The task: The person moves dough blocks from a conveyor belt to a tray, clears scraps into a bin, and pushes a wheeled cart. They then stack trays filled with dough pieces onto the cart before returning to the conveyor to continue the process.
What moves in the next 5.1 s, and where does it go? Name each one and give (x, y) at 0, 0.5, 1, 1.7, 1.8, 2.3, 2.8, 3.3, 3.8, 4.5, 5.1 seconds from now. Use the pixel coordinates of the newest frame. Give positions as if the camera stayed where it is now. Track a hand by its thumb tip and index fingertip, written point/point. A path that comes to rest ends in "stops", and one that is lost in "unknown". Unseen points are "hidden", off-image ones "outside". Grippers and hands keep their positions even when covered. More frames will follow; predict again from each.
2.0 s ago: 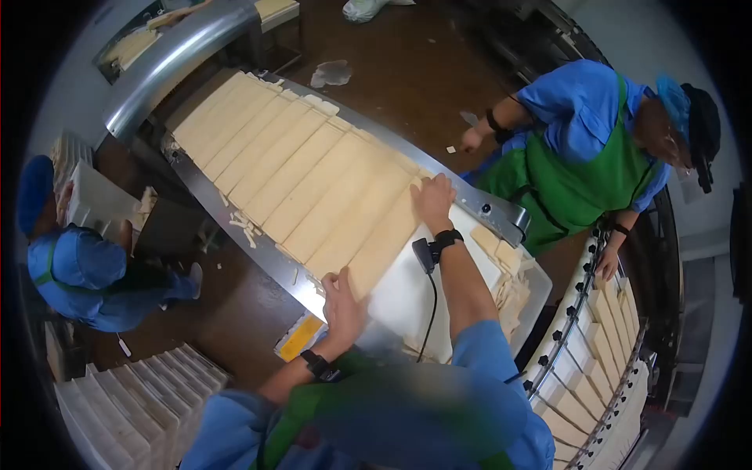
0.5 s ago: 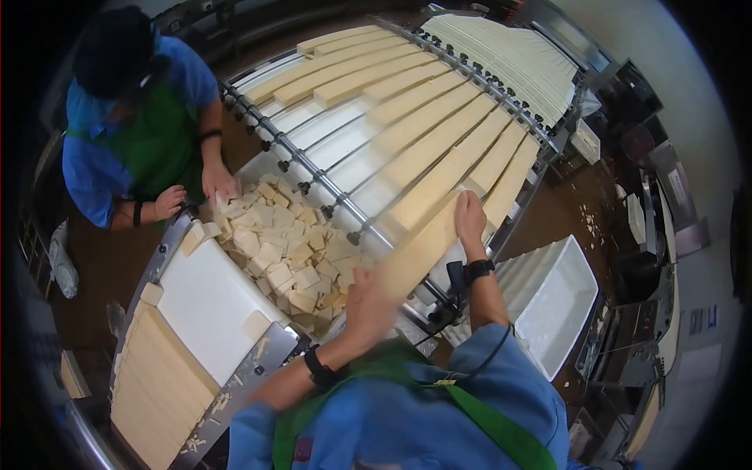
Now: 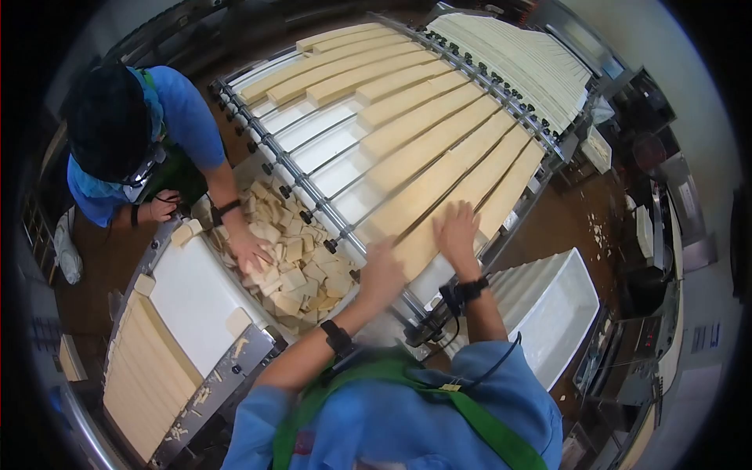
long dough block: (423, 244) (416, 231) (439, 234) stops
long dough block: (167, 341) (167, 341) (167, 341) (180, 333) (177, 331) (179, 321) (186, 310) (192, 299) (342, 264) (435, 288) (455, 270)
left hand: (399, 263)/(392, 237) (357, 282)/(360, 248) (241, 320)/(227, 303) (192, 373)/(174, 382) (193, 372)/(176, 381) (196, 365)/(176, 371) (193, 352)/(172, 357) (203, 337)/(177, 337) (299, 315)/(274, 285) (419, 346)/(414, 301) (431, 307)/(426, 280)
right hand: (436, 220)/(452, 204) (398, 272)/(393, 241) (327, 280)/(319, 242) (139, 307)/(129, 293) (140, 306)/(134, 293) (149, 291)/(145, 275) (167, 258)/(167, 252) (175, 253)/(181, 240) (400, 215)/(413, 203) (461, 236)/(473, 238) (469, 258)/(479, 245)

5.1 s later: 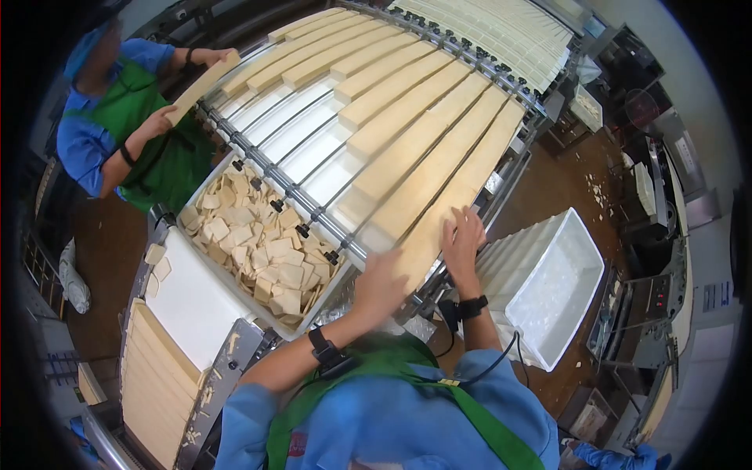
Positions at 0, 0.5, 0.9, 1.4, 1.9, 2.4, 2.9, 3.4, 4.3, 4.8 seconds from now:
long dough block: (429, 239) (429, 224) (443, 214) (437, 216) (432, 217) (427, 219) (427, 219) (420, 209) stops
long dough block: (168, 379) (168, 379) (168, 379) (168, 379) (168, 379) (168, 379) (168, 379) (166, 372) (163, 357) (164, 361)
left hand: (404, 280)/(397, 251) (369, 287)/(377, 249) (297, 281)/(277, 259) (284, 310)/(256, 294) (297, 309)/(272, 291) (303, 307)/(283, 291) (312, 308)/(299, 294) (295, 322)/(288, 309) (184, 390)/(173, 403) (181, 386)/(171, 398)
right hand: (446, 224)/(455, 210) (397, 281)/(385, 265) (390, 286)/(384, 282) (375, 272)/(367, 263) (396, 263)/(387, 261) (389, 278)/(380, 275) (392, 274)/(381, 270) (386, 288)/(375, 250) (137, 341)/(126, 328) (136, 339)/(134, 329)

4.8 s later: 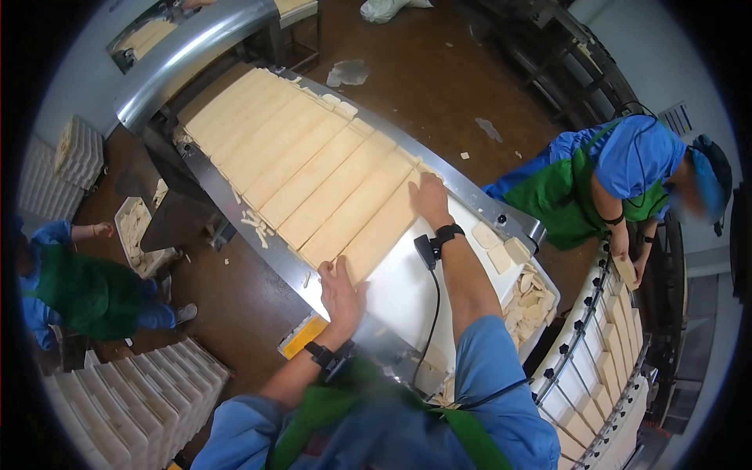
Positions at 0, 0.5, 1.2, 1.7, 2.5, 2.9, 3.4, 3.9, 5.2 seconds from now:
long dough block: (382, 233) (444, 274) (579, 379) (590, 398) (598, 402) stops
long dough block: (329, 194) (329, 194) (329, 194) (329, 194) (329, 194) (329, 194) (362, 218) (366, 219) (566, 408)
left hand: (365, 286)/(341, 257) (394, 295)/(398, 254) (532, 365)/(561, 349) (576, 390)/(595, 375) (534, 368)/(553, 355) (351, 303)/(337, 291) (341, 265)/(316, 241) (350, 266)/(323, 242) (557, 416)/(575, 397)
right hand: (409, 183)/(421, 179) (486, 262)/(500, 263) (591, 379)/(596, 381) (584, 396)/(588, 404) (573, 368)/(592, 363) (430, 294)/(436, 265) (389, 175)/(408, 161) (400, 178)/(414, 172) (577, 410)/(574, 414)

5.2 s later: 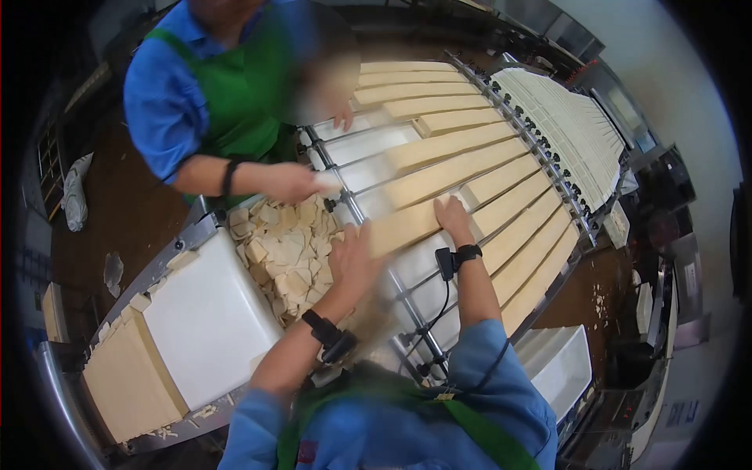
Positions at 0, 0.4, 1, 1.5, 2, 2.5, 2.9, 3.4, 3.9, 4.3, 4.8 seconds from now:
long dough block: (405, 226) (418, 218) (431, 208) (431, 208) (431, 208) (431, 208) (431, 208) (431, 208) (431, 208) (431, 208) hidden
long dough block: (125, 399) (125, 399) (125, 399) (125, 399) (142, 383) (158, 364) (180, 350) (372, 278) (437, 253) (445, 245) (446, 243)
left hand: (384, 260)/(369, 224) (390, 232)/(379, 208) (238, 343)/(228, 332) (168, 420)/(162, 426) (167, 407)/(153, 414) (180, 398)/(158, 396) (197, 388)/(172, 373) (327, 324)/(313, 289) (413, 267)/(404, 241) (381, 278)/(386, 250) (274, 336)/(272, 315)
right hand: (438, 196)/(450, 197) (414, 218)/(434, 204) (312, 248)/(312, 220) (132, 394)/(115, 377) (124, 343)/(121, 325) (155, 318)/(158, 299) (190, 314)/(196, 295) (433, 235)/(443, 230) (448, 233)/(470, 225) (404, 275)/(410, 243) (401, 276)/(400, 247)

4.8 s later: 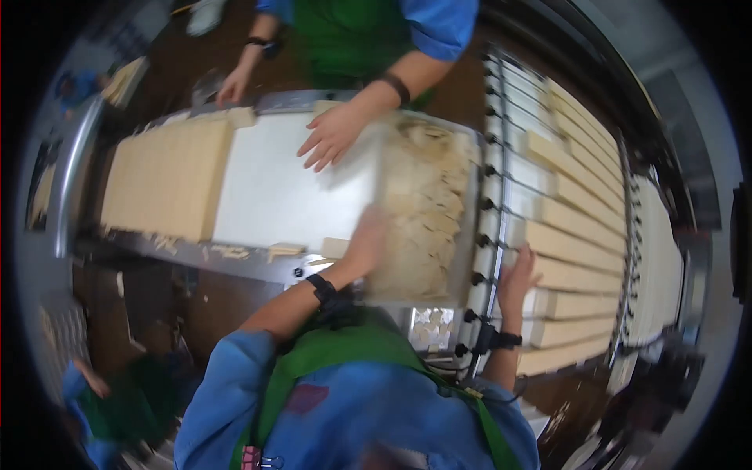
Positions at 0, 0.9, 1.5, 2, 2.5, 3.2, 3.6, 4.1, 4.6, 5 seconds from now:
long dough block: hidden (193, 185) (205, 182) (274, 189) (347, 211) (516, 307) (530, 308) (536, 310) stops
left hand: (377, 234)/(393, 216) (183, 223)/(165, 223) (194, 219)/(170, 217) (234, 227)/(216, 197) (296, 231)/(286, 197) (505, 323)/(520, 296) (516, 310)/(532, 291) (477, 292)/(502, 273) (446, 293)/(457, 283) (484, 307)/(494, 292)
right hand: (505, 268)/(524, 246) (185, 155)/(188, 136) (198, 140)/(204, 126) (300, 147)/(320, 133) (401, 202)/(425, 201) (548, 292)/(549, 302) (536, 306)/(553, 306) (499, 315)/(507, 299) (495, 308)/(503, 297) (498, 308)/(506, 297)

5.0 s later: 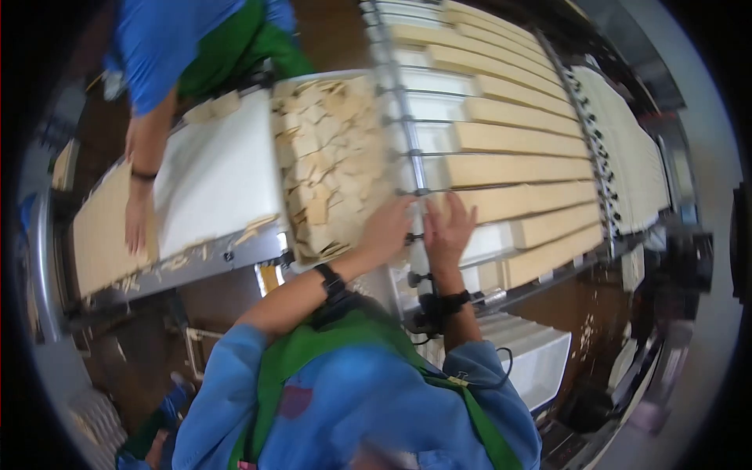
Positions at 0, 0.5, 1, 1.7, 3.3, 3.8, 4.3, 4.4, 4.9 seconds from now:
tall stack of white plastic trays on a wheeled cart: (122, 434) (122, 434) (122, 434) (122, 434) outside outside outside outside outside
left hand: (409, 218)/(413, 198) (337, 256)/(342, 245) (284, 307)/(283, 296) (258, 355)/(258, 351) outside outside outside outside outside
right hand: (429, 216)/(430, 199) (434, 215)/(435, 204) (428, 215)/(427, 203) (424, 218)/(419, 203) (280, 429)/(265, 409) (244, 457)/(228, 454) (261, 439)/(250, 434) (264, 437)/(253, 431) (305, 418)/(299, 410)

